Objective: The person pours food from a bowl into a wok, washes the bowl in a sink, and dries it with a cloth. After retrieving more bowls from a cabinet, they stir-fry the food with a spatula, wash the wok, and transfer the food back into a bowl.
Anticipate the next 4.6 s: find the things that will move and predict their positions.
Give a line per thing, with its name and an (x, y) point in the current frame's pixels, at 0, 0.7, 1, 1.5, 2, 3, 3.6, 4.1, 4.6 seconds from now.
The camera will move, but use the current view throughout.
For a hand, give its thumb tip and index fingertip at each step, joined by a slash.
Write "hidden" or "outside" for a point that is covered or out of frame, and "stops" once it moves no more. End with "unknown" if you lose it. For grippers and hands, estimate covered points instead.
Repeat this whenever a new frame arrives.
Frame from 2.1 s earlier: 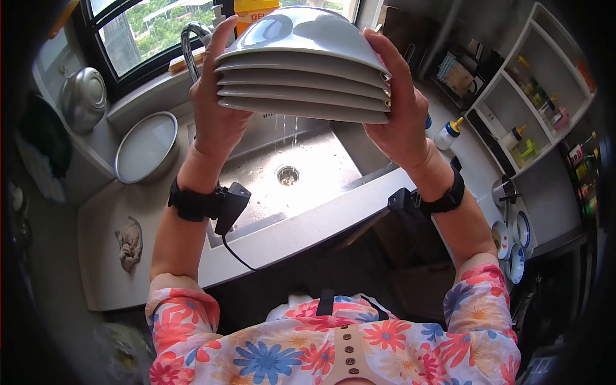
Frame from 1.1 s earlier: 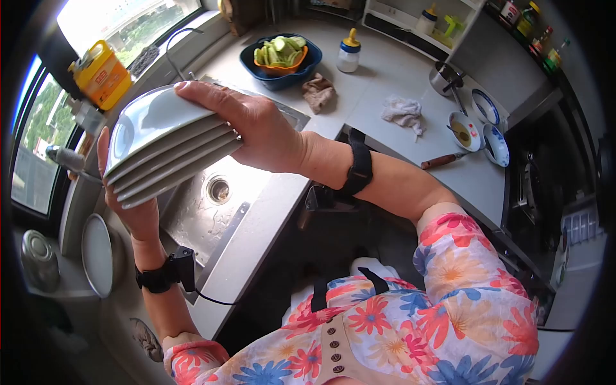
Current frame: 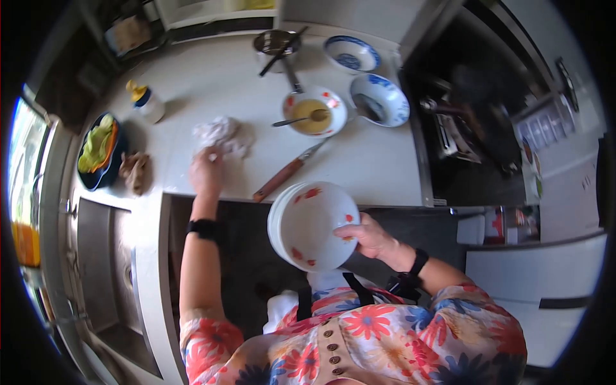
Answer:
stack of white bowls with red flowers: (314, 226) (311, 293) (311, 317) (381, 297) (418, 304) outside outside outside outside
brown wooden cabinet door: hidden (197, 248) (193, 242) (236, 202) (246, 199) stops
left hand: (224, 154)/(213, 151) (229, 292)/(223, 284) (199, 291)/(190, 283) (277, 242)/(261, 225) (352, 285)/(348, 277) outside outside outside outside
right hand: (337, 233)/(330, 224) (343, 283)/(336, 271) (345, 304)/(339, 288) (399, 288)/(391, 276) (426, 293)/(420, 283) outside/(398, 384) outside outside outside

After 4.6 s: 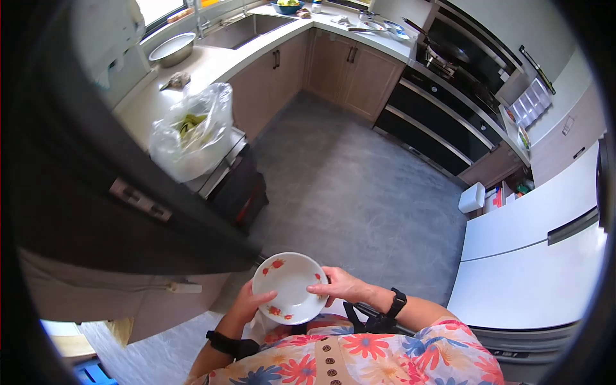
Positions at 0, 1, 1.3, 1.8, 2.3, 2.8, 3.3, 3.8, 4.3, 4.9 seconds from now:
stack of white bowls with red flowers: (290, 288) outside (134, 384) (86, 349) (61, 304) (67, 226) (63, 221) (63, 222) (63, 222) hidden
left hand: (276, 293)/(274, 278) outside/(178, 374) (120, 384)/(126, 367) (73, 347)/(81, 336) (46, 303)/(54, 292) (56, 295)/(63, 290) (65, 303)/(71, 299) (72, 310)/(77, 306) (119, 364)/(125, 358) (166, 377)/(175, 371)
right hand: (308, 288)/(308, 282) outside outside/(149, 383) (92, 353)/(96, 346) (69, 310)/(71, 303) (67, 239)/(70, 237) (61, 230)/(67, 232) (58, 307)/(62, 300) (113, 380)/(114, 371) outside/(159, 382)

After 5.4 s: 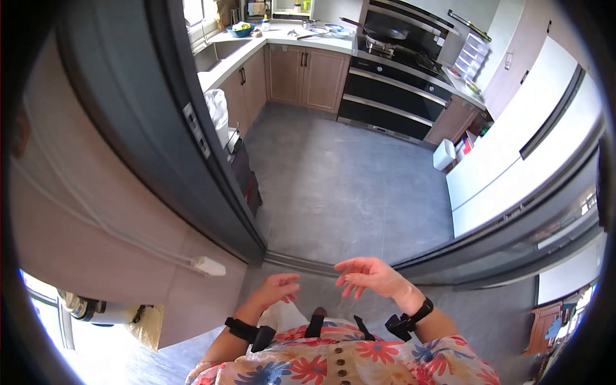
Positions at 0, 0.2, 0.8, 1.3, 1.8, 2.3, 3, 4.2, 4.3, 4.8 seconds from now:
metal spatula with wooden handle: (314, 36) (314, 36) (314, 36) (314, 36) (314, 36) (316, 35) (337, 30) (402, 30) (402, 27) (394, 25)
left hand: (298, 287)/(299, 279) (301, 243)/(301, 239) (331, 110)/(329, 114) (329, 68)/(326, 71) (306, 41)/(300, 37) (306, 37)/(304, 37) (328, 32)/(326, 33) (339, 41)/(338, 41) stops
right hand: (348, 277)/(336, 269) (347, 228)/(335, 224) (374, 108)/(369, 110) (373, 62)/(370, 65) (351, 42)/(348, 44) (344, 33)/(342, 35) (329, 30)/(328, 30) (406, 19)/(406, 21) (405, 17)/(406, 18) (398, 15)/(398, 15)

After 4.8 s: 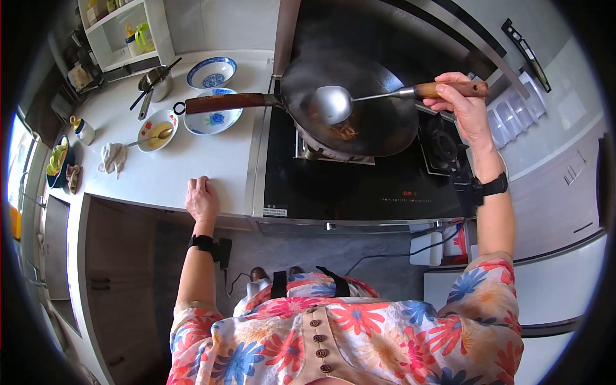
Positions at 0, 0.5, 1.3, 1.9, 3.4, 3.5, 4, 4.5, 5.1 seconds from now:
metal spatula with wooden handle: (399, 93) (409, 91) (415, 86) (414, 92) (394, 83) (386, 89) (393, 88) (430, 83) (414, 85)
left hand: (206, 183)/(207, 180) (206, 184)/(207, 181) (207, 184)/(207, 181) (207, 183)/(207, 179) (206, 183)/(207, 180) (207, 184)/(208, 181) (264, 221)/(269, 216) (332, 225)/(337, 230) (341, 226)/(335, 227)
right hand: (441, 86)/(437, 79) (447, 86)/(446, 81) (447, 83)/(447, 78) (449, 91)/(449, 85) (420, 93)/(420, 83) (419, 95)/(418, 84) (428, 78)/(422, 70) (468, 79)/(461, 69) (447, 75)/(441, 68)

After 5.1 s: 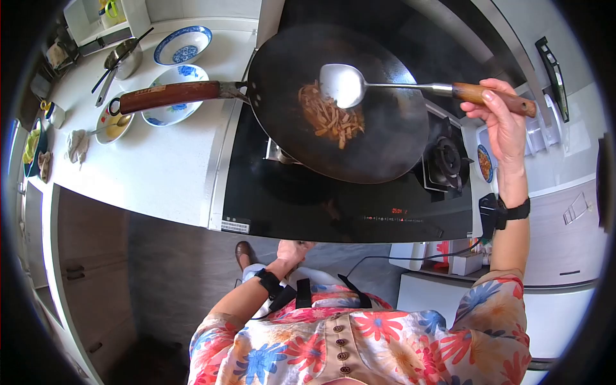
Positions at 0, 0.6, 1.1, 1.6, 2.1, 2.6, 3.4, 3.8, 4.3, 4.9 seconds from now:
metal spatula with wooden handle: (433, 89) (438, 99) (462, 99) (400, 126) (398, 137) (437, 128) (496, 122) (428, 94) (441, 104) (475, 100)
white bowl with blue flowers: (175, 97) (175, 97) (175, 97) (173, 116) (187, 179) (231, 133) (302, 70) (242, 74) (188, 126) (190, 153)
left hand: (315, 240)/(308, 238) (187, 215)/(195, 212) (166, 119)/(172, 126) (157, 141)/(159, 144) (153, 207)/(160, 202) (156, 151)/(179, 142) (260, 77)/(272, 81) (178, 103)/(194, 92) (129, 173)/(140, 157) (136, 195)/(146, 177)
right hand: (488, 93)/(481, 81) (493, 100)/(486, 94) (512, 109)/(509, 100) (455, 142)/(441, 138) (460, 163)/(444, 155) (495, 161)/(482, 151) (547, 220)/(554, 194) (474, 132)/(471, 118) (518, 149)/(511, 131) (526, 88)/(516, 85)

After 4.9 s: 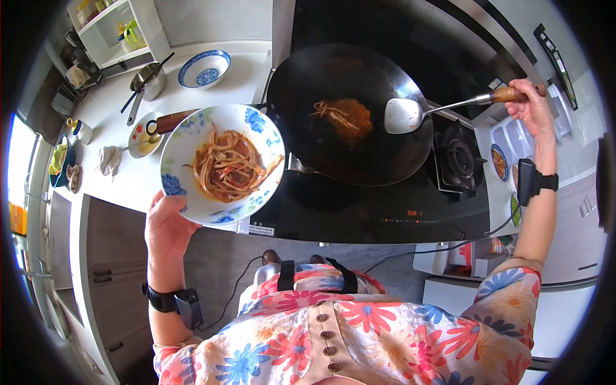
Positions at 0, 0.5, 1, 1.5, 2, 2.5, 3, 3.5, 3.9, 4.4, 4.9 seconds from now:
metal spatula with wooden handle: (472, 101) (394, 115) (448, 84) (467, 86) (391, 101) (467, 104) (391, 106) (445, 79) (466, 90) (403, 113) (412, 118)
white bowl with blue flowers: (222, 166) (220, 171) (253, 126) (270, 110) (228, 157) (231, 180) (237, 183) (254, 147) (259, 130) (229, 166) (233, 195)
left hand: (177, 199)/(186, 184) (176, 207)/(185, 192) (209, 147)/(218, 141) (226, 132)/(236, 123) (180, 191)/(192, 172) (187, 211)/(198, 193) (192, 212)/(204, 198) (203, 175)/(216, 165) (211, 152)/(222, 144) (181, 197)/(192, 181) (189, 224)/(199, 207)
right hand: (518, 82)/(510, 81) (457, 121)/(445, 118) (527, 107)/(513, 96) (546, 145)/(542, 125) (448, 133)/(443, 125) (514, 85)/(506, 85) (455, 102)/(444, 102) (535, 99)/(522, 86) (552, 153)/(554, 137) (468, 139)/(466, 133) (478, 149)/(474, 139)

